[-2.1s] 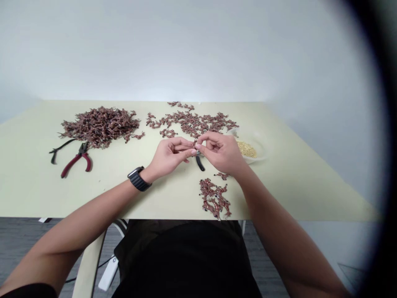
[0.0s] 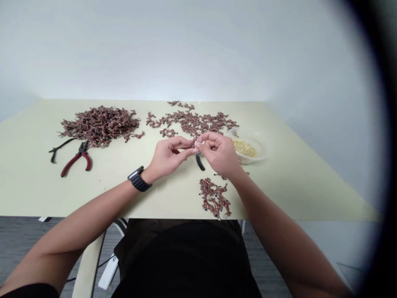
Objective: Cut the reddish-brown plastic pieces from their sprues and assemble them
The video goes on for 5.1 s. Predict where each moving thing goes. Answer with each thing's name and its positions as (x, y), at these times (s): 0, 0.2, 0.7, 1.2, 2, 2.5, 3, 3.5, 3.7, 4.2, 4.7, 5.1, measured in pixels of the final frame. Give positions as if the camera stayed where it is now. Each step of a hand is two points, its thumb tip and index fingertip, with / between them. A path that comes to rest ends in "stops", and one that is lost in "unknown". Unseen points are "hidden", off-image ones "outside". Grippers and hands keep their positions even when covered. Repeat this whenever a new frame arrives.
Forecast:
small black-handled pliers: (198, 158) (198, 158) (198, 158) (198, 158) (198, 158) (198, 158) (198, 158) (199, 154) (209, 137) (200, 139) (192, 142) (196, 144)
reddish-brown plastic piece: (194, 144) (193, 145) (193, 144) (193, 145) (193, 144) (193, 140) (192, 143) (178, 133) (179, 133) (184, 140) (185, 138) (189, 142)
left hand: (198, 153)/(194, 146) (194, 154)/(194, 145) (196, 150)/(193, 145) (195, 153)/(194, 144) (196, 151)/(194, 141) (194, 148)/(192, 138) (193, 151)/(194, 140) (180, 134)/(179, 137) (181, 135)/(179, 137) (188, 142)/(188, 143) (189, 140)/(191, 139) (192, 142)/(191, 146)
right hand: (194, 144)/(198, 146) (192, 145)/(199, 149) (194, 143)/(196, 142) (193, 144)/(199, 148) (195, 142)/(197, 145) (197, 139)/(198, 141) (192, 142)/(195, 147) (201, 161)/(208, 166) (213, 134)/(214, 142) (214, 126)/(216, 142) (193, 141)/(201, 138) (182, 157)/(193, 137)

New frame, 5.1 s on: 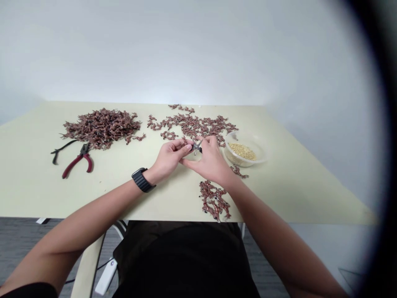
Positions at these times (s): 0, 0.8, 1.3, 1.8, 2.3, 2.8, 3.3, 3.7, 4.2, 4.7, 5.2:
reddish-brown plastic piece: (189, 145) (186, 142) (181, 136) (183, 141) (183, 141) (180, 134) (182, 140) (182, 137) (182, 138) (183, 140) (181, 136)
left hand: (193, 145)/(192, 148) (189, 140)/(189, 143) (183, 135)/(189, 135) (184, 138)/(193, 138) (184, 139)/(193, 139) (183, 137)/(187, 127) (182, 137)/(191, 141) (185, 140)/(191, 139) (183, 137)/(188, 144) (183, 139)/(193, 141) (186, 142)/(190, 134)
right hand: (182, 160)/(194, 140) (179, 159)/(196, 138) (194, 143)/(195, 143) (195, 148)/(197, 143) (196, 148)/(197, 144) (195, 143)/(193, 152) (197, 148)/(197, 143) (194, 148)/(198, 152) (197, 147)/(199, 143) (197, 150)/(198, 144) (195, 146)/(195, 154)

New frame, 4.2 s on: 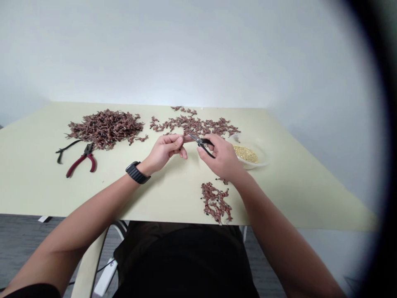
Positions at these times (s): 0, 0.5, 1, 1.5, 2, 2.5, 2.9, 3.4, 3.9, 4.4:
left hand: (185, 138)/(191, 145) (185, 140)/(195, 143) (188, 143)/(192, 135) (185, 139)/(185, 151) (185, 140)/(188, 151) (189, 148)/(192, 145) (185, 139)/(192, 142) (186, 140)/(187, 151) (185, 141)/(185, 152) (186, 141)/(195, 141)
right hand: (199, 148)/(201, 144) (199, 151)/(200, 146) (197, 148)/(198, 156) (200, 153)/(200, 145) (200, 154)/(200, 146) (198, 150)/(199, 160) (200, 151)/(201, 145) (199, 154)/(199, 145) (200, 154)/(199, 146) (199, 151)/(199, 150)

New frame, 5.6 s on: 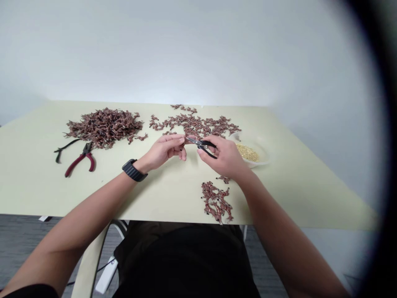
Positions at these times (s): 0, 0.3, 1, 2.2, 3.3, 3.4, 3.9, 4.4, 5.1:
left hand: (186, 140)/(196, 138) (186, 139)/(196, 137) (186, 141)/(195, 137) (183, 136)/(195, 139) (183, 137)/(194, 129) (183, 135)/(195, 135) (184, 136)/(197, 140) (186, 141)/(194, 131) (186, 136)/(196, 138)
right hand: (199, 151)/(200, 146) (199, 152)/(201, 148) (199, 150)/(201, 150) (199, 151)/(200, 145) (201, 143)/(203, 153) (200, 147)/(203, 149) (199, 152)/(199, 147) (197, 147)/(200, 157) (198, 151)/(198, 145)

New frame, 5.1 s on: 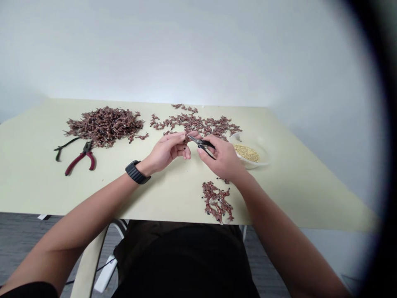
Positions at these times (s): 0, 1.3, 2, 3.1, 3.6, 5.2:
small black-handled pliers: (203, 145) (202, 147) (200, 146) (206, 140) (204, 145) (200, 154)
left hand: (188, 135)/(197, 137) (187, 143)/(184, 151) (188, 141)/(191, 146) (185, 133)/(191, 131) (187, 138)/(195, 136) (113, 104)/(109, 107)
right hand: (199, 150)/(199, 144) (199, 153)/(200, 145) (197, 151)/(200, 150) (201, 144)/(204, 148) (200, 150)/(201, 145) (193, 159)/(198, 151)

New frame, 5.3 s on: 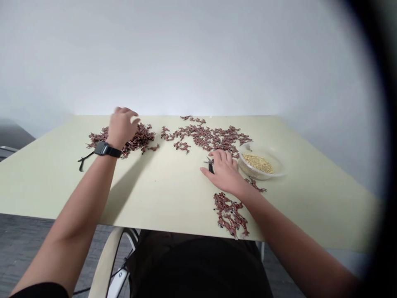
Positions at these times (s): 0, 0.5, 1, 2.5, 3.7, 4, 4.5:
reddish-brown plastic piece: hidden (178, 147) hidden (191, 165) (199, 162) (199, 160) (203, 160)
left hand: (141, 121)/(140, 121) (178, 150)/(181, 146) unknown

